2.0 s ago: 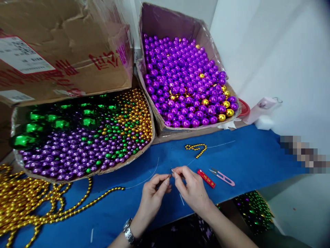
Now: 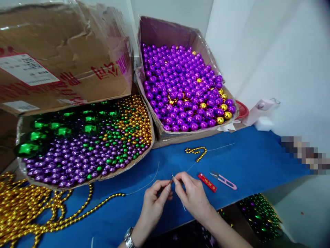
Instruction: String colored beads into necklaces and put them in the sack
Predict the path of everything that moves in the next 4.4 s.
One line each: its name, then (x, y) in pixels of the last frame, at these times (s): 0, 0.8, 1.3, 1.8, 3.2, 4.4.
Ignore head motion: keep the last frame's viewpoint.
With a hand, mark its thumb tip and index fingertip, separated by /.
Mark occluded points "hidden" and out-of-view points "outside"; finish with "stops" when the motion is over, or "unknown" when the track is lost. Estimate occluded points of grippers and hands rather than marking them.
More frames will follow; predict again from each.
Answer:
short gold bead strand on clear thread: (199, 150) (199, 150) (199, 150) (199, 150) (198, 160) (209, 147)
thin dark beading needle: (172, 181) (172, 182) (172, 184) hidden hidden (101, 144)
left hand: (172, 187)/(175, 185) (172, 188)/(176, 188) (172, 190)/(176, 188) (170, 192)/(177, 185) (209, 124)/(210, 129) (104, 133)/(107, 130)
right hand: (177, 181)/(175, 183) (178, 181)/(175, 182) (178, 179)/(176, 180) (180, 180)/(178, 184) (213, 141)/(212, 143) (209, 152)/(210, 147)

